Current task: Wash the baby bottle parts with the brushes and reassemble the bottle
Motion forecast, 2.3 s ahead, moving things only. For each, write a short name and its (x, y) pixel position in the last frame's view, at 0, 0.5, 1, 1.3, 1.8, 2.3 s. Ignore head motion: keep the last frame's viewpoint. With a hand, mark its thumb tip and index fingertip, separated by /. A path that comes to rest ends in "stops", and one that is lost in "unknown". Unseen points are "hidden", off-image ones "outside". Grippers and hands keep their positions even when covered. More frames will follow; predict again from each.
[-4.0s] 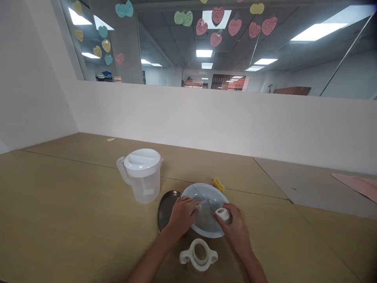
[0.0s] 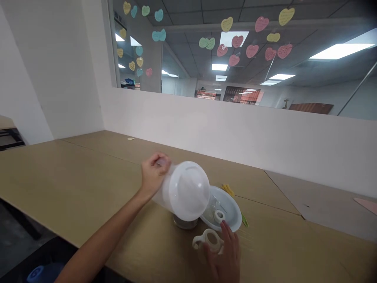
translucent lidded pitcher: (180, 189) (175, 208) (180, 212) (184, 224) (182, 233) (179, 225)
left hand: (168, 158)/(166, 164) (190, 191)/(182, 190) (201, 200)/(193, 198) (202, 205)/(194, 203) (208, 219)/(200, 216) (207, 216)/(196, 210)
right hand: (205, 243)/(221, 225) (206, 244)/(211, 231) stops

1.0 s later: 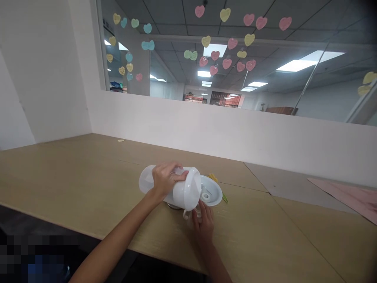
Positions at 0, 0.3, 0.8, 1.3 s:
translucent lidded pitcher: (172, 186) (177, 194) (174, 202) (172, 195)
left hand: (187, 169)/(181, 171) (186, 170)/(182, 172) (191, 178)/(186, 179) (190, 176)/(183, 177)

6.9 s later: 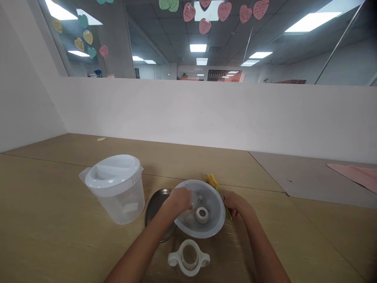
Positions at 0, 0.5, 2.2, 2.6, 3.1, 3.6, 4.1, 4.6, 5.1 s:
yellow sponge brush with green handle: (225, 190) (230, 187) (234, 182) (228, 177) (220, 179) (219, 178) (245, 171) (229, 178) (227, 180)
bottle straw with white weight: hidden hidden hidden hidden (191, 171) (192, 167) (200, 168) (196, 175) (198, 171)

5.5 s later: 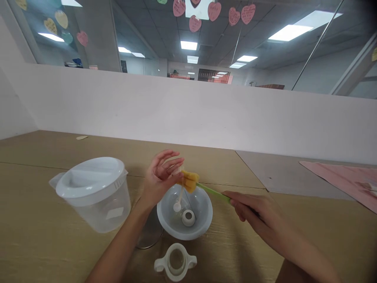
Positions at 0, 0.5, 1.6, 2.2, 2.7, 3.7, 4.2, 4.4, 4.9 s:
yellow sponge brush with green handle: (211, 190) (210, 185) (222, 182) (223, 193) (221, 194) (215, 182) (214, 182) (214, 183) (211, 184)
bottle straw with white weight: (181, 191) (185, 189) (154, 200) (148, 206) (142, 211) stops
clear bottle cap: (182, 203) (182, 203) (182, 203) (182, 203) (182, 203) (175, 162) (183, 168) (187, 169) (186, 170)
left hand: (182, 174)/(172, 153) (186, 171)/(181, 174) (160, 186)/(161, 192) (159, 196)/(160, 194) (185, 205)/(183, 198) (182, 176)/(176, 154) (186, 183)/(183, 157) (186, 185)/(188, 159) (184, 180)/(186, 161)
right hand: (235, 199)/(221, 203) (236, 194)/(225, 200) (239, 187)/(232, 190) (235, 192)/(227, 192) (232, 192)/(225, 193) (244, 196)/(234, 194) (237, 190)/(229, 189) (229, 189)/(229, 201) (222, 188)/(224, 206)

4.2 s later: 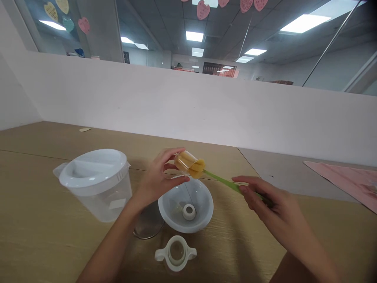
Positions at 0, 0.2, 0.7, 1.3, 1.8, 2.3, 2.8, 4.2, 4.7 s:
yellow sponge brush with green handle: (217, 178) (217, 179) (213, 179) (214, 177) (212, 180) (212, 184) (207, 174) (235, 158) (236, 158)
clear bottle cap: (186, 162) (190, 164) (189, 164) (187, 163) (186, 166) (186, 166) (180, 165) (149, 188) hidden
left hand: (189, 178)/(186, 151) (189, 180)/(191, 153) (187, 174)/(189, 155) (185, 172)/(184, 153) (184, 177)/(183, 157) (183, 179)/(182, 157) (177, 181)/(173, 155) (154, 182)/(157, 180) unknown
right hand: (242, 187)/(232, 185) (233, 186)/(231, 197) (226, 184)/(226, 201) (222, 185)/(233, 201) (219, 188)/(225, 201) (221, 194)/(215, 194) (211, 181)/(207, 179) (236, 169)/(237, 174) (238, 169)/(238, 174)

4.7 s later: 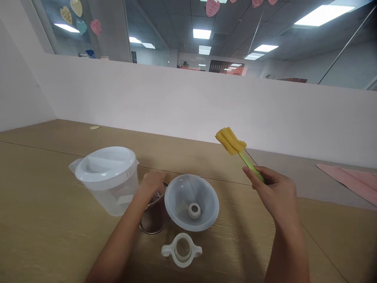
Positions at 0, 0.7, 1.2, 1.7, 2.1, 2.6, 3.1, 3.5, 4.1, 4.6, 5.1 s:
yellow sponge brush with green handle: (244, 158) (233, 165) (223, 176) (223, 180) (236, 169) (217, 181) (209, 186) (220, 176) (222, 176) (224, 175) (228, 177)
clear silicone nipple: (183, 207) (189, 185) (192, 171) (188, 170) (188, 167) (186, 167) (181, 168) (167, 183) (158, 204) hidden hidden
white bottle collar ring: (194, 211) (194, 211) (194, 211) (194, 211) (194, 211) (194, 211) (194, 211) (194, 211) (194, 211) (194, 211) (191, 186)
right hand: (247, 169)/(247, 174) (239, 172)/(240, 184) (231, 178)/(233, 190) (232, 182)/(230, 189) (242, 173)/(242, 180) (232, 186)/(227, 187) (220, 192)/(215, 195) (229, 183)/(225, 182) (231, 184)/(227, 181) (234, 183)/(230, 181) (237, 183)/(235, 187)

